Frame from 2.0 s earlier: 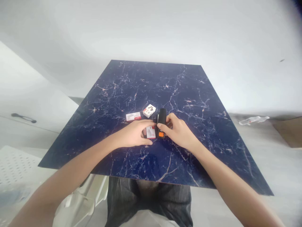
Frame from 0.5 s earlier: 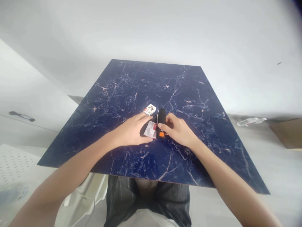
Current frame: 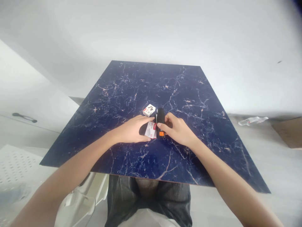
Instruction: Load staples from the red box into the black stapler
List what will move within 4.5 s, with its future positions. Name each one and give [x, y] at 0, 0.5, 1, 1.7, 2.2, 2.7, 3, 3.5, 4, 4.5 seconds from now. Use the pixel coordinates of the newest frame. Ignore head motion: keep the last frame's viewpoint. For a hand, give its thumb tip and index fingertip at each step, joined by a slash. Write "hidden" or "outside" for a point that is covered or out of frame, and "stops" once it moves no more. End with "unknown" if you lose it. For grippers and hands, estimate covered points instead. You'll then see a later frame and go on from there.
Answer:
black stapler: [161, 122] [160, 123] [161, 122] [161, 122] [161, 122] [168, 117] [194, 105] [224, 104] [224, 109] [224, 109]
red and white staple box: [151, 129] [152, 129] [152, 129] [152, 129] [152, 130] [160, 125] [186, 115] [213, 115] stops
small white printed box: [149, 110] [149, 110] [151, 111] [151, 116] [152, 116] [160, 112] [184, 104] [210, 103] [208, 104] [208, 104]
left hand: [151, 139]/[157, 120] [152, 138]/[157, 120] [147, 119]/[151, 113] [146, 144]/[154, 115] [147, 142]/[154, 115] [156, 136]/[162, 113] [183, 126]/[186, 104] [211, 125]/[212, 102] [165, 119]/[167, 109] [155, 133]/[156, 117]
right hand: [159, 124]/[167, 125] [159, 124]/[166, 126] [159, 124]/[166, 126] [159, 124]/[166, 126] [159, 124]/[166, 126] [166, 120]/[169, 114] [190, 110]/[194, 102] [218, 107]/[224, 102] [167, 118]/[167, 101] [149, 139]/[149, 117]

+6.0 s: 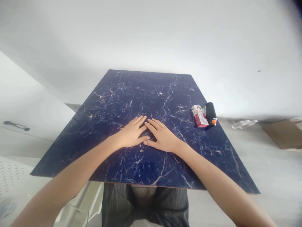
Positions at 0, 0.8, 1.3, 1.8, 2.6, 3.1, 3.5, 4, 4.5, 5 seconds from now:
black stapler: [211, 113] [211, 113] [211, 113] [211, 113] [164, 108] [110, 110] [111, 110] [109, 110] [111, 109] [107, 110]
red and white staple box: [202, 125] [202, 125] [202, 125] [202, 125] [157, 121] [103, 122] hidden hidden hidden hidden
red and white staple box: [202, 120] [202, 120] [202, 120] [202, 120] [157, 116] [101, 118] [100, 113] [100, 113] hidden hidden
small white printed box: [196, 110] [196, 110] [196, 110] [196, 110] [155, 106] [102, 103] stops
left hand: [149, 138]/[150, 124] [147, 132]/[150, 127] [147, 130]/[150, 128] [147, 130]/[150, 128] [134, 114]/[136, 111] [103, 102]/[109, 101] [108, 120]/[109, 117] [110, 121]/[111, 118] [111, 117]/[109, 113] [105, 118]/[105, 113]

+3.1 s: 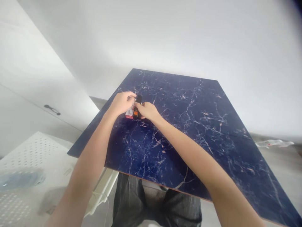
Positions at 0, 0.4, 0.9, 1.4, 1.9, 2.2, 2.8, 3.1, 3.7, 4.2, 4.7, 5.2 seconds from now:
black stapler: [138, 106] [138, 107] [137, 106] [139, 105] [135, 105] [135, 106] [133, 108] [133, 108] [134, 105] [139, 104] [145, 102] [145, 102]
red and white staple box: [129, 117] hidden hidden hidden hidden hidden hidden hidden hidden hidden [125, 111] [125, 111]
red and white staple box: [129, 112] [130, 108] [130, 108] hidden hidden hidden [124, 108] [134, 106] [140, 120] stops
left hand: [133, 98]/[137, 98] [136, 115]/[136, 113] [137, 117]/[137, 114] [137, 113]/[135, 109] [132, 113]/[132, 109] [133, 113]/[132, 108] [124, 111]/[123, 107] [133, 109]/[132, 105] [133, 112]/[131, 110] [147, 105]/[145, 101] [174, 148]/[179, 141] [173, 148]/[177, 144]
right hand: [137, 103]/[140, 111] [144, 106]/[138, 101] [143, 105]/[139, 105] [143, 100]/[141, 99] [148, 105]/[143, 105] [150, 101]/[145, 100] [151, 104]/[148, 100] [150, 104]/[146, 100] [146, 107]/[141, 102] [166, 129]/[160, 123] [168, 151]/[166, 127] [168, 149]/[166, 128]

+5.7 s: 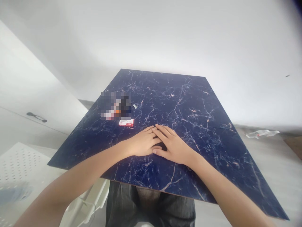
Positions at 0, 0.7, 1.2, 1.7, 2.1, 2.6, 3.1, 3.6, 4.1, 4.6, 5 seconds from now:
black stapler: [123, 106] [123, 106] [123, 106] [123, 106] [124, 103] [133, 110] [153, 129] [153, 129] stops
red and white staple box: [109, 114] [109, 114] [109, 114] [109, 114] hidden hidden hidden [140, 122] stops
red and white staple box: [126, 122] [126, 122] [126, 122] [123, 121] [120, 120] [126, 126] [133, 141] stops
small white printed box: [117, 103] [117, 103] [117, 103] [117, 103] [118, 102] [133, 110] [154, 122] stops
silver staple strip: [135, 107] [135, 107] [135, 107] [135, 107] [135, 107] [144, 113] [154, 123] [165, 135] [165, 138] [168, 140] [169, 139]
left hand: [160, 148]/[164, 144] [161, 149]/[168, 140] [155, 137]/[161, 134] [130, 116]/[139, 111] [124, 104]/[122, 92] [134, 113]/[135, 105] [148, 136]/[154, 124] [137, 130]/[136, 128] [137, 124]/[140, 119] [141, 123]/[144, 118] [148, 127]/[151, 125]
right hand: [153, 151]/[152, 129] [153, 153]/[152, 128] [155, 147]/[154, 125] [156, 145]/[154, 127] [156, 145]/[154, 128] [157, 143]/[155, 128] [165, 135]/[161, 127] [167, 134]/[165, 131] [172, 137]/[167, 138] [171, 142]/[168, 142] [171, 141]/[173, 142]

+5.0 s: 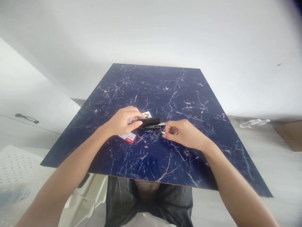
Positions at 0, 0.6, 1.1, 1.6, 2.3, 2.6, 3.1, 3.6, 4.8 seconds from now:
silver staple strip: [163, 132] [163, 123] [162, 123] [162, 123] [156, 129] [156, 130] [163, 123] [163, 122] hidden
left hand: [141, 121]/[144, 119] [144, 126]/[145, 119] [143, 125]/[145, 119] [144, 125]/[145, 119] [157, 130]/[156, 128] [156, 132]/[157, 131] [154, 132]/[156, 129] [148, 123]/[150, 121] [138, 128]/[134, 126]
right hand: [165, 134]/[167, 135] [164, 125]/[164, 124] [163, 125]/[163, 124] [164, 124]/[163, 122] [157, 133]/[157, 130] [159, 134]/[157, 131] [166, 127]/[165, 125] [168, 124]/[165, 123] [166, 130]/[165, 125]

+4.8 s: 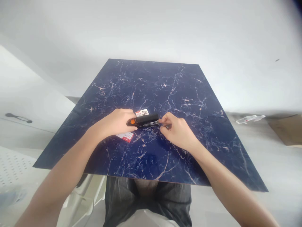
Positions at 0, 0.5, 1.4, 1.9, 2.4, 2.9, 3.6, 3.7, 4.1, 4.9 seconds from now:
black stapler: [145, 120] [158, 120] stops
red and white staple box: [122, 118] [122, 118] [122, 118] [129, 116] [147, 124] stops
red and white staple box: [126, 136] [129, 142] [148, 130] [149, 129] [149, 129] hidden hidden hidden hidden hidden
small white printed box: [143, 113] [143, 113] [147, 112] stops
left hand: [135, 126]/[131, 125] [145, 133]/[147, 127] [146, 136]/[154, 122] [131, 121]/[135, 110] [150, 132]/[149, 119] [145, 135]/[153, 122] [148, 135]/[151, 121] [149, 135]/[151, 120] [149, 135]/[151, 120] [146, 124]/[151, 115]
right hand: [164, 128]/[162, 123] [159, 120]/[164, 110] [158, 126]/[157, 112] stops

